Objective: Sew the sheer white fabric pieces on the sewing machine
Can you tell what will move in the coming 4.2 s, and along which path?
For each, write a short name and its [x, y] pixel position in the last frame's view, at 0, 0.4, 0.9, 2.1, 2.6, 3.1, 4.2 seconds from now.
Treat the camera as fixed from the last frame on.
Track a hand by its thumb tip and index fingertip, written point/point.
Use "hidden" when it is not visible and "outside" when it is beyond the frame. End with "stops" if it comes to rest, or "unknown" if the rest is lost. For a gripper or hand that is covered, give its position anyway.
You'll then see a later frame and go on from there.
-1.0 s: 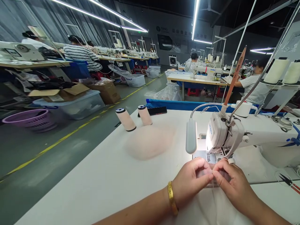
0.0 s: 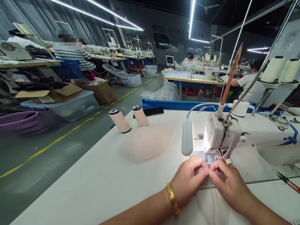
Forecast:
sheer white fabric piece: [210, 196] [211, 196] [212, 198] [211, 199] [210, 198] [212, 196] [210, 181]
left hand: [208, 170]/[207, 175] [209, 171]/[206, 177] [212, 179]/[208, 177] [212, 177]/[200, 182] [205, 172]/[204, 180] unknown
right hand: [211, 172]/[211, 176] [210, 173]/[210, 175] [210, 170]/[214, 177] [212, 172]/[214, 180] [211, 168]/[211, 172] [215, 168]/[212, 177] [218, 166]/[209, 161]

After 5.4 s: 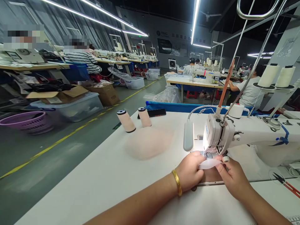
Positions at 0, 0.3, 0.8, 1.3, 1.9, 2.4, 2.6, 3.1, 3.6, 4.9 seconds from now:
sheer white fabric piece: [209, 164] [208, 164] [208, 184] [209, 178] [207, 168] [208, 169] [207, 175] [207, 169] [206, 170] [206, 173]
left hand: [199, 171]/[203, 172] [204, 169]/[202, 173] [206, 182]/[207, 189] [200, 177]/[205, 184] [201, 165]/[204, 170] [200, 169]/[205, 174] [203, 178]/[206, 185] [199, 173]/[205, 175] [199, 173]/[205, 176] [209, 190]/[197, 180]
right hand: [217, 162]/[213, 166] [216, 162]/[213, 168] [216, 184]/[215, 190] [216, 181]/[213, 184] [215, 168]/[208, 167] [217, 170]/[210, 175] [216, 180]/[210, 186] [220, 175]/[210, 177] [218, 174]/[206, 174] [217, 175]/[205, 171]

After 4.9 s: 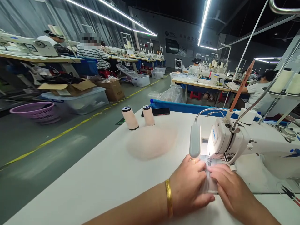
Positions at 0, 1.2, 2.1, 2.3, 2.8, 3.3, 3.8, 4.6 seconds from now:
sheer white fabric piece: [210, 180] [211, 179] [215, 169] [214, 171] [212, 176] [211, 175] [212, 170] [211, 166]
left hand: [212, 199]/[200, 187] [206, 175]/[210, 176] [210, 183]/[209, 173] [210, 171]/[211, 172] [211, 184]/[213, 191] [208, 180]/[209, 188] [206, 170]/[208, 176] [205, 173]/[208, 180]
right hand: [222, 183]/[209, 177] [223, 179]/[213, 182] [219, 171]/[219, 181] [218, 172]/[217, 181] [216, 186]/[218, 194] [216, 183]/[217, 191] [216, 181]/[212, 172] [218, 176]/[212, 181]

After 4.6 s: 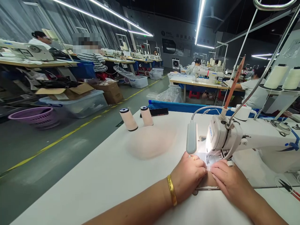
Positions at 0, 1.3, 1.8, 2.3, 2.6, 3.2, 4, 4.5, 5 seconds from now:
sheer white fabric piece: [210, 163] [188, 187] [174, 207] [197, 188] [201, 194] [204, 197] [204, 198] stops
left hand: [203, 170]/[207, 177] [188, 171]/[187, 172] [187, 180]/[186, 176] unknown
right hand: [217, 172]/[211, 178] [201, 187]/[193, 191] [194, 204]/[186, 207] [206, 180]/[208, 180] [209, 175]/[208, 175] [210, 173]/[209, 177] [209, 177]/[210, 178] [211, 175]/[211, 182] [211, 175]/[212, 183]

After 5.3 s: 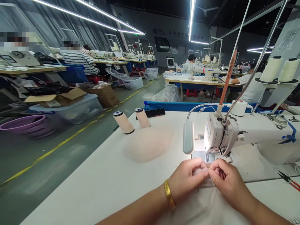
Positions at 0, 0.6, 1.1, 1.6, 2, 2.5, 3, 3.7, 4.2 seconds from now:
sheer white fabric piece: [207, 197] [208, 194] [209, 182] [209, 175] [208, 171] [207, 163] [208, 164] [209, 173] [208, 171]
left hand: [207, 174]/[205, 177] [202, 169]/[204, 177] [204, 175]/[205, 175] unknown
right hand: [210, 170]/[212, 179] [212, 166]/[211, 170] [215, 167]/[208, 168] [215, 166]/[208, 166] [218, 174]/[209, 174] [215, 165]/[213, 170] [215, 164]/[214, 171] [217, 175]/[216, 184] [218, 174]/[210, 177]

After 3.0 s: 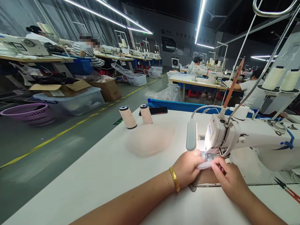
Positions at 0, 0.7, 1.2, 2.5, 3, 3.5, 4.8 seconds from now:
sheer white fabric piece: [206, 164] [207, 173] [206, 171] [210, 167] stops
left hand: [200, 165]/[201, 171] [198, 177]/[203, 179] [200, 176]/[201, 180] [203, 171]/[199, 175] [199, 170]/[195, 174] [204, 184]/[207, 178] [203, 175]/[207, 177]
right hand: [214, 165]/[212, 172] [215, 176]/[214, 185] [216, 175]/[208, 178] [219, 165]/[211, 164] [225, 167]/[218, 169] [220, 172]/[210, 172] [219, 172]/[209, 172]

